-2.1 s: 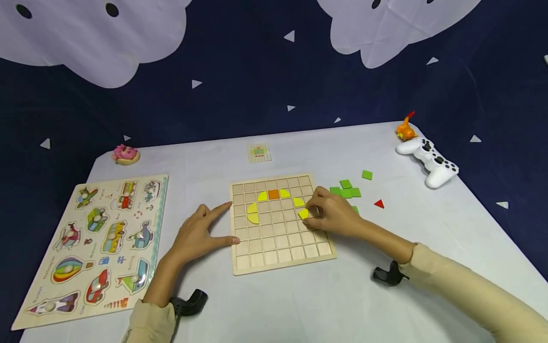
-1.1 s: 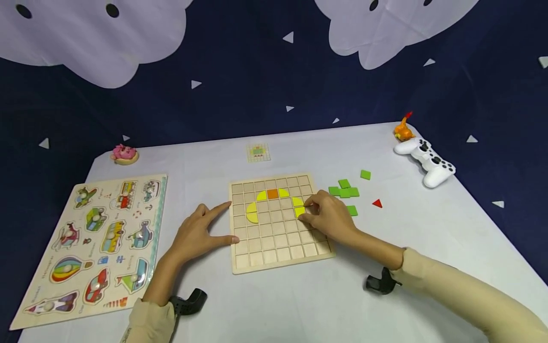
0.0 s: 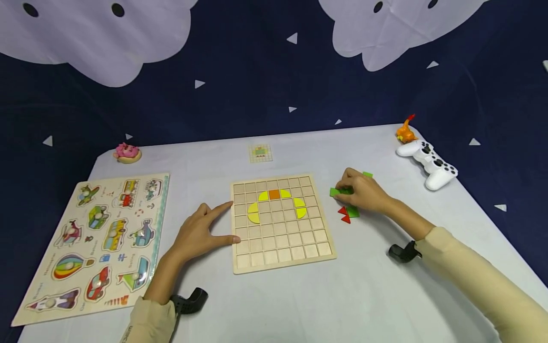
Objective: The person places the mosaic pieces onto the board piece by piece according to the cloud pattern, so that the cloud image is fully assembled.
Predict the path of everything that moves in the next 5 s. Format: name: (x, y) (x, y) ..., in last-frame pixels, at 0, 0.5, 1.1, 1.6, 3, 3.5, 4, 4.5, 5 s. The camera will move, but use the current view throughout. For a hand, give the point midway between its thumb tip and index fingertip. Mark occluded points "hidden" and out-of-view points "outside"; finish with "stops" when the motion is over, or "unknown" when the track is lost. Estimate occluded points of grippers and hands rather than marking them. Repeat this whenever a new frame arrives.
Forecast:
green square tile: (335, 192) (327, 193) (298, 199) (278, 203) (264, 206) stops
green square tile: (346, 185) (346, 185) (346, 185) (346, 185) (346, 185) (346, 185) (346, 185) (345, 185) (332, 187)
right hand: (337, 195) (330, 196) (300, 201) (280, 205) (268, 205) (323, 183) (349, 184) (348, 186) (334, 189)

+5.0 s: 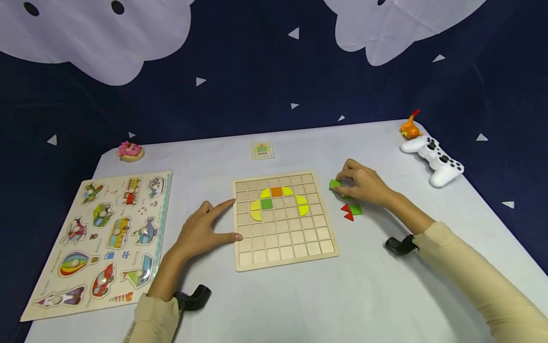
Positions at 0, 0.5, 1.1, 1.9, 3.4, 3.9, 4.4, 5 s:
green square tile: (335, 185) (301, 195) (281, 201) stops
green square tile: (371, 173) (371, 173) (371, 173) (371, 173) (370, 173) (344, 177) (309, 192) (289, 200)
right hand: (337, 187) (302, 197) (282, 203) (281, 201) (373, 174) (347, 180) (312, 194) (291, 202)

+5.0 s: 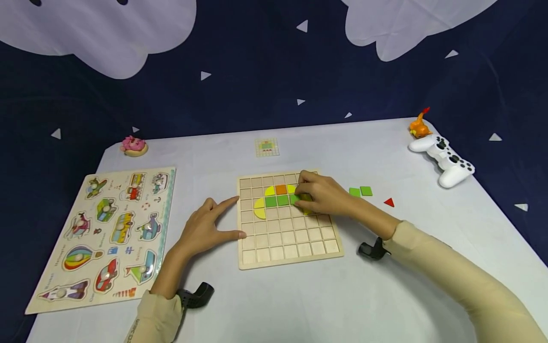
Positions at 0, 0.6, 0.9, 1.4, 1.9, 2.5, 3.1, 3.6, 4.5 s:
green square tile: (355, 192) (355, 192) (355, 192) (355, 192) (355, 193) (333, 191) (298, 196) (281, 208) (271, 213)
right hand: (296, 201) (296, 200) (302, 198) (343, 193) (360, 194) (337, 194) (301, 199) (284, 211) (276, 217)

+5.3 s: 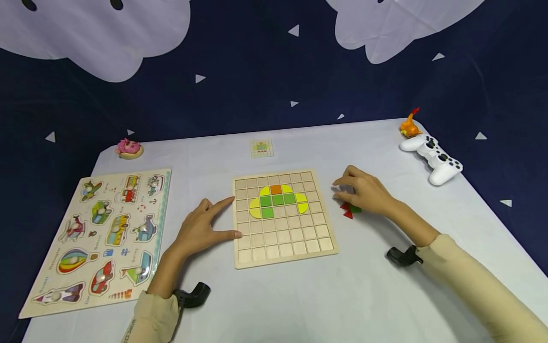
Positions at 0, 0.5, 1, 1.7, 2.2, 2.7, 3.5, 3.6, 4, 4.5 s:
green square tile: (359, 189) (359, 189) (355, 189) (311, 201) (291, 208) (279, 211) stops
right hand: (336, 192) (362, 191) (358, 192) (314, 202) (293, 211) (281, 213) (306, 205) (318, 205) (353, 206) (359, 210)

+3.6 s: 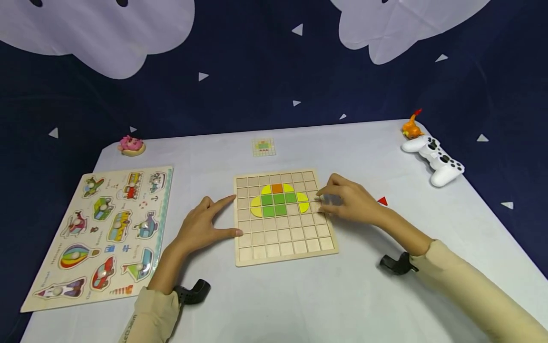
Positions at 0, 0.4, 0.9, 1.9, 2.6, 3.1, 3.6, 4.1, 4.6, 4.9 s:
green square tile: (355, 206) (355, 206) (356, 207) (309, 208) (293, 208) stops
right hand: (319, 204) (355, 207) (360, 210) (314, 211) (296, 211) (297, 209) (337, 204) (353, 215) (351, 215) (345, 216)

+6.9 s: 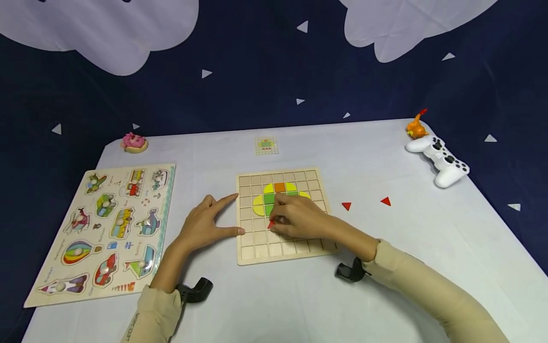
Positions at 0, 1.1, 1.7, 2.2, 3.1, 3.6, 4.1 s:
red triangle tile: (347, 206) (347, 204) (345, 204) (317, 208) (285, 222) stops
right hand: (272, 226) (349, 207) (347, 206) (319, 210) (286, 223) (288, 220) (337, 202)

